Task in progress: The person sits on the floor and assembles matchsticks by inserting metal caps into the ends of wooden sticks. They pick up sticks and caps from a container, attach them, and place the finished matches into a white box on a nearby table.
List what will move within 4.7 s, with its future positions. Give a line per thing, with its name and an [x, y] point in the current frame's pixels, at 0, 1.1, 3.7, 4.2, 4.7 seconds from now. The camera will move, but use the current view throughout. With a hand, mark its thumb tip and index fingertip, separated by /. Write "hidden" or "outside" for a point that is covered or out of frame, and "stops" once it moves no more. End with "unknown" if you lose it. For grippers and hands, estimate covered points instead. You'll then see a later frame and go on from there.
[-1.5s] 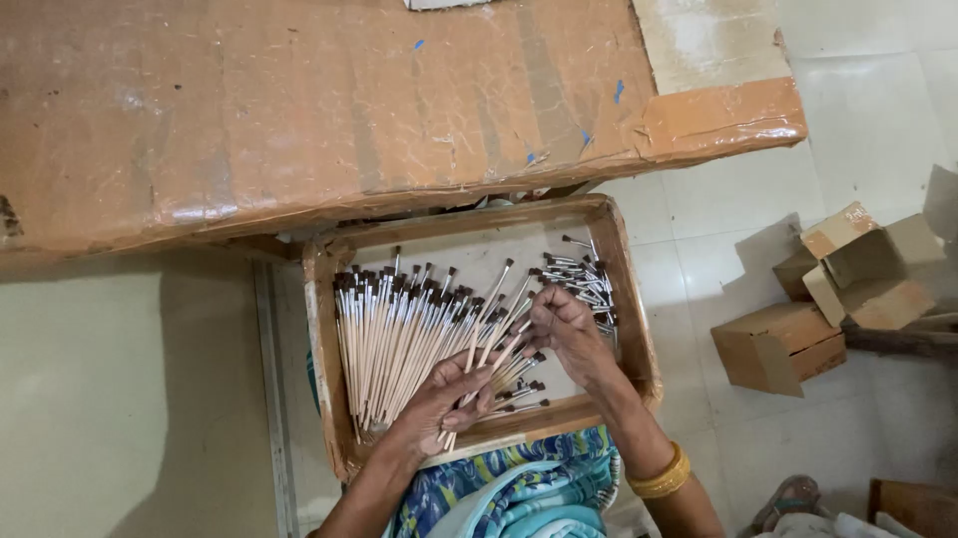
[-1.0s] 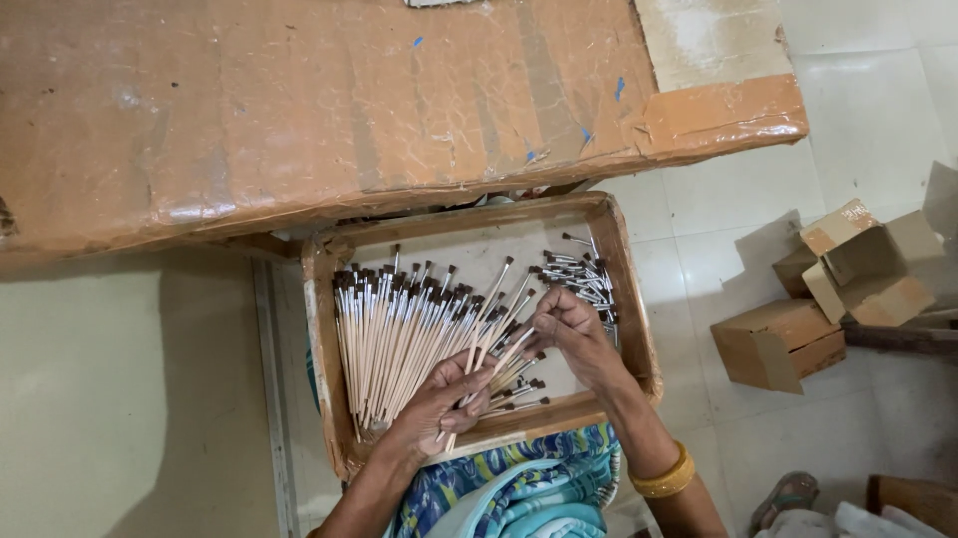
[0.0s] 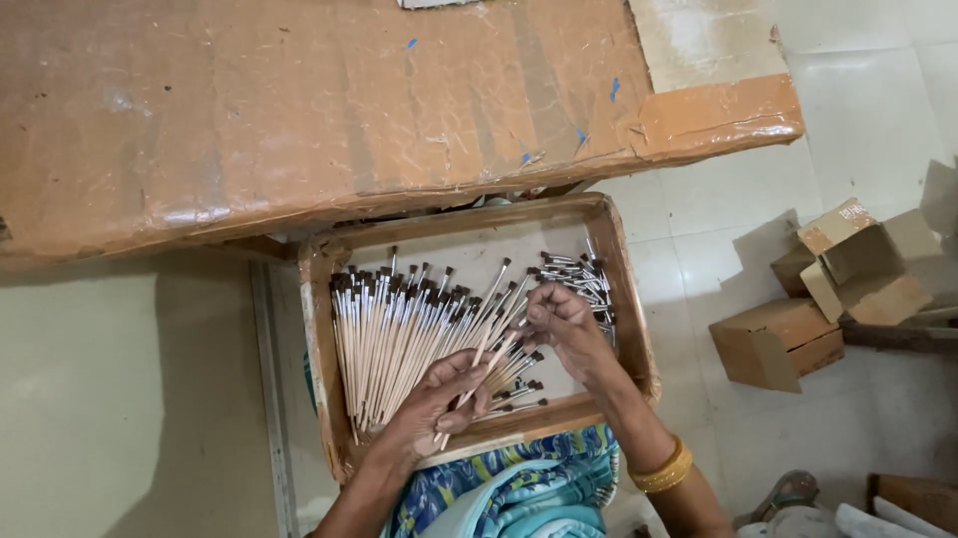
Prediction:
left hand: [480, 367]/[495, 365] [454, 373]/[463, 356] unknown
right hand: [534, 309]/[531, 307] [551, 264]/[553, 256] outside outside outside

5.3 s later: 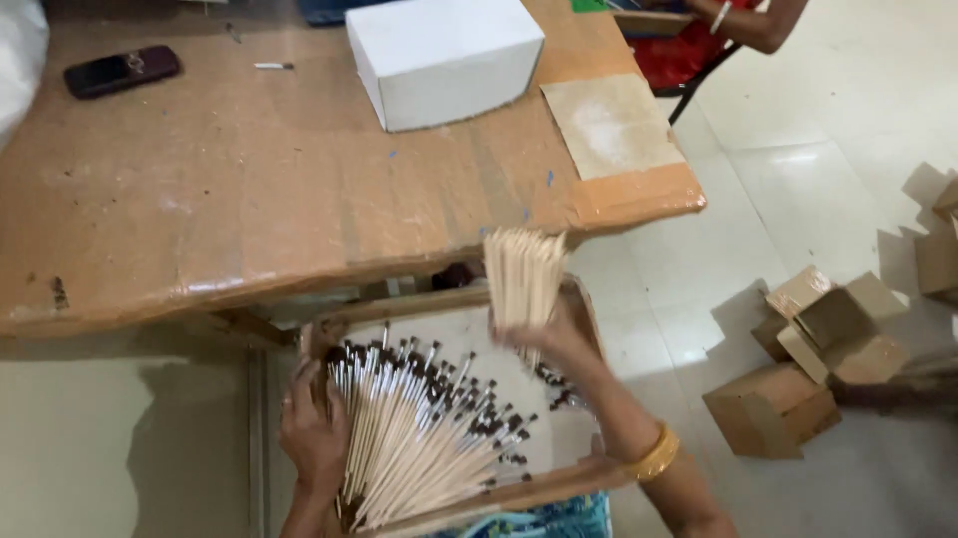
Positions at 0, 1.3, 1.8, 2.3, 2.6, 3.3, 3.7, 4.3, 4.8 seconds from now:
bundle of wooden sticks: [524, 291] [444, 412] [480, 494] [445, 421] [442, 412] [443, 411] [443, 408] [441, 410] [450, 415]
bundle of wooden sticks: hidden hidden hidden hidden [477, 397] [496, 400] [507, 430] [509, 428] [500, 390]
left hand: [329, 379]/[313, 360] [453, 401]/[451, 386] [505, 515]/[508, 486] [466, 429]/[460, 405] [466, 417]/[458, 383] [467, 414]/[451, 381] [465, 410]/[457, 390] [463, 412]/[456, 398] [472, 421]/[459, 390]
right hand: [504, 334]/[499, 302] [487, 400]/[468, 400] [456, 436]/[443, 459] [485, 384]/[473, 369] [475, 397]/[469, 381] [497, 370]/[493, 375] [487, 435]/[461, 426] [486, 434]/[463, 422] [485, 391]/[481, 390]

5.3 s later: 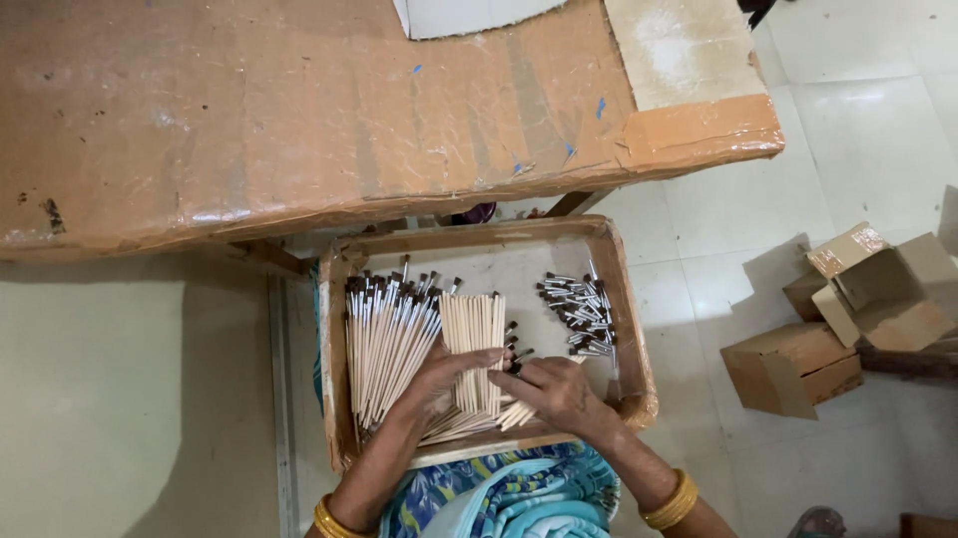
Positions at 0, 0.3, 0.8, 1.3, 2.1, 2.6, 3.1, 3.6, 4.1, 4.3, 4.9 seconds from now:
bundle of wooden sticks: [539, 396] [571, 356] [536, 400] [554, 340] [543, 392] [551, 341] [533, 401] [536, 400] [534, 396] [531, 399] [542, 393]
left hand: [492, 352]/[461, 328] [493, 352]/[454, 334] [496, 356]/[463, 333] [513, 368]/[487, 331] [502, 359]/[469, 335] [507, 366]/[498, 337] [502, 358]/[499, 343] [501, 365]/[495, 352] [496, 363]/[485, 345] [503, 364]/[494, 343] [497, 362]/[486, 336]
right hand: [510, 387]/[494, 370] [544, 358]/[540, 363] [516, 396]/[501, 379] [529, 339]/[524, 339] [517, 375]/[520, 359] [544, 332]/[535, 337] [514, 393]/[512, 371] [525, 393]/[502, 376] [520, 389]/[505, 376] [521, 391]/[503, 378] [527, 367]/[524, 359]

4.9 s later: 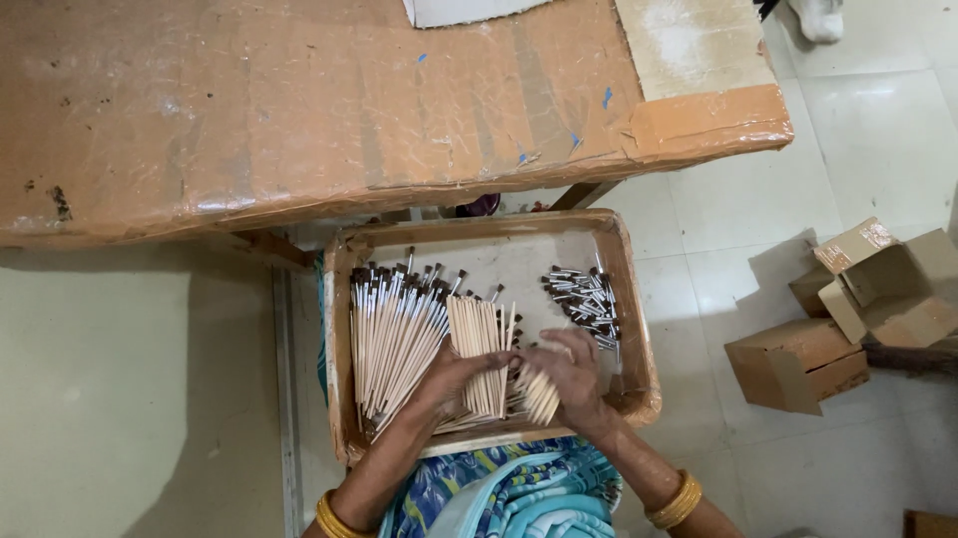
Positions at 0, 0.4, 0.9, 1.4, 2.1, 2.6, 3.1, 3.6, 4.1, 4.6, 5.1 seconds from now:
bundle of wooden sticks: [479, 354] [489, 357] [486, 354] [483, 379] [496, 362] [482, 369] [490, 355] [488, 354] [497, 360] [490, 353] [483, 356]
bundle of wooden sticks: [545, 389] [564, 339] [539, 401] [558, 363] [556, 352] [562, 351] [566, 359] [537, 403] [559, 346] [534, 398] [540, 399]
left hand: [500, 357]/[489, 332] [509, 360]/[505, 338] [508, 356]/[504, 340] [500, 380]/[464, 353] [521, 373]/[518, 351] [508, 373]/[460, 346] [516, 361]/[461, 335] [514, 357]/[493, 345] [525, 370]/[513, 348] [510, 356]/[490, 338] [507, 352]/[492, 338]
right hand: [530, 363]/[527, 354] [546, 336]/[542, 341] [525, 388]/[517, 376] [544, 362]/[541, 374] [521, 354]/[529, 355] [548, 350]/[538, 350] [551, 358]/[547, 366] [531, 397]/[519, 375] [532, 345]/[534, 341] [521, 393]/[517, 358] [526, 388]/[517, 370]

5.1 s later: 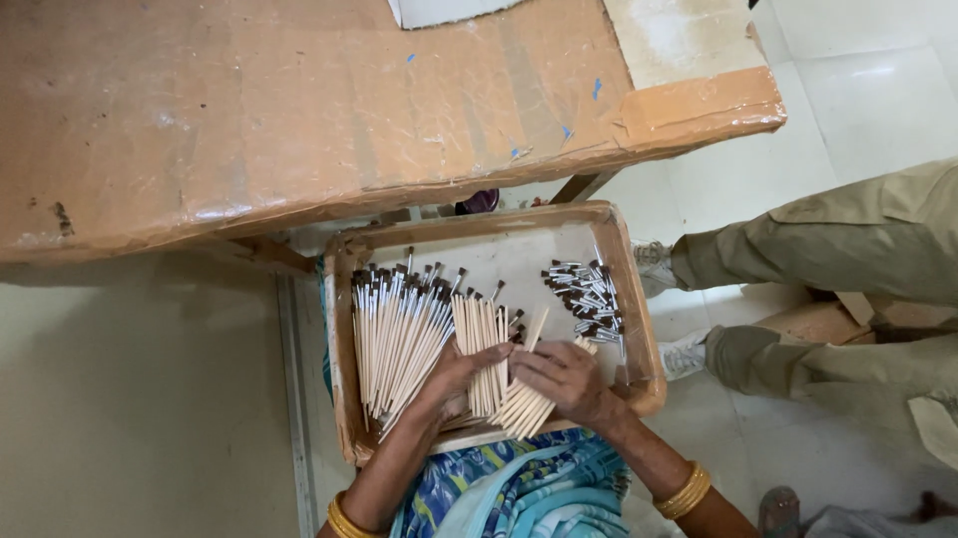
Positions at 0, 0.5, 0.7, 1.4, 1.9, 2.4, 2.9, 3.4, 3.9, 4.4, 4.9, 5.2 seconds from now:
bundle of wooden sticks: [482, 354] [481, 354] [490, 365] [485, 361] [492, 364] [478, 372] stops
bundle of wooden sticks: [539, 393] [547, 391] [554, 343] [545, 393] [545, 351] [570, 361] [540, 396] [537, 393] [551, 351] [525, 410] [531, 399] [536, 398]
left hand: [505, 349]/[491, 336] [504, 348]/[505, 335] [513, 361]/[478, 338] [506, 354]/[484, 346] [518, 368]/[477, 341] [495, 371]/[507, 346] [495, 383]/[507, 371] [495, 384]/[508, 350] [505, 389]/[512, 354] [490, 394]/[504, 364] [500, 383]/[511, 366] [499, 389]/[518, 358]
right hand: [525, 383]/[514, 366] [524, 373]/[528, 357] [529, 348]/[530, 344] [530, 387]/[522, 363] [520, 353]/[523, 341] [557, 357]/[557, 339] [527, 391]/[527, 363] [531, 393]/[510, 375] [529, 360]/[528, 350] [516, 401]/[510, 374] [528, 402]/[510, 371] [533, 404]/[515, 379]

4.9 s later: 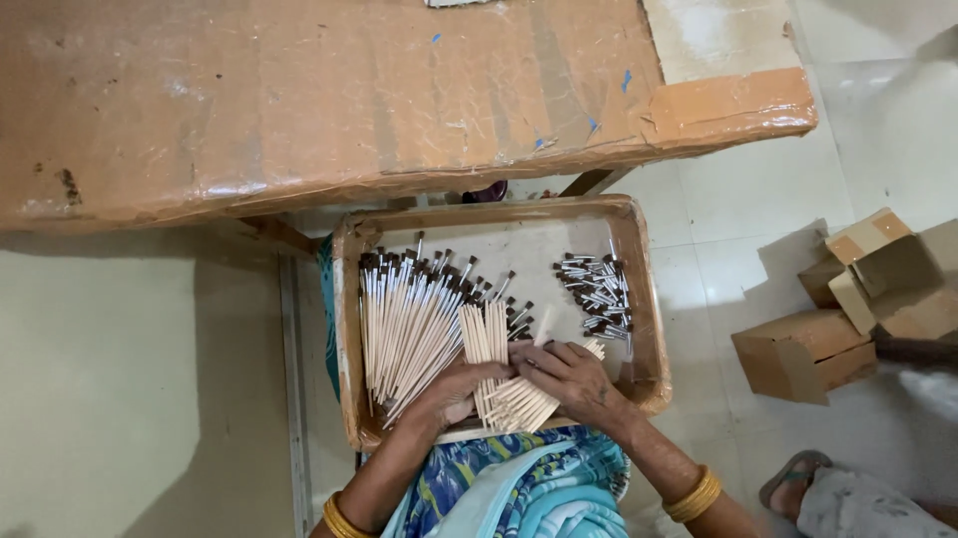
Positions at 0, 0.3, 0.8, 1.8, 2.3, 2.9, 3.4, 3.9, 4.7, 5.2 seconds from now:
bundle of wooden sticks: [539, 392] [544, 391] [551, 391] [536, 387] [544, 340] [539, 387] [544, 325] [582, 336] [530, 389] [547, 332]
left hand: [506, 374]/[517, 357] [505, 379]/[525, 349] [511, 377]/[525, 336] [505, 374]/[525, 338] [516, 367]/[516, 327] [504, 379]/[531, 330] [510, 374]/[521, 318] [516, 349]/[517, 329] [509, 354]/[526, 327] [515, 361]/[515, 330]
right hand: [536, 394]/[519, 363] [540, 397]/[524, 371] [542, 370]/[538, 354] [530, 380]/[519, 364] [525, 352]/[530, 338] [524, 387]/[522, 363] [529, 334]/[543, 302] [564, 357]/[563, 336] [535, 376]/[521, 360] [527, 346]/[533, 331]

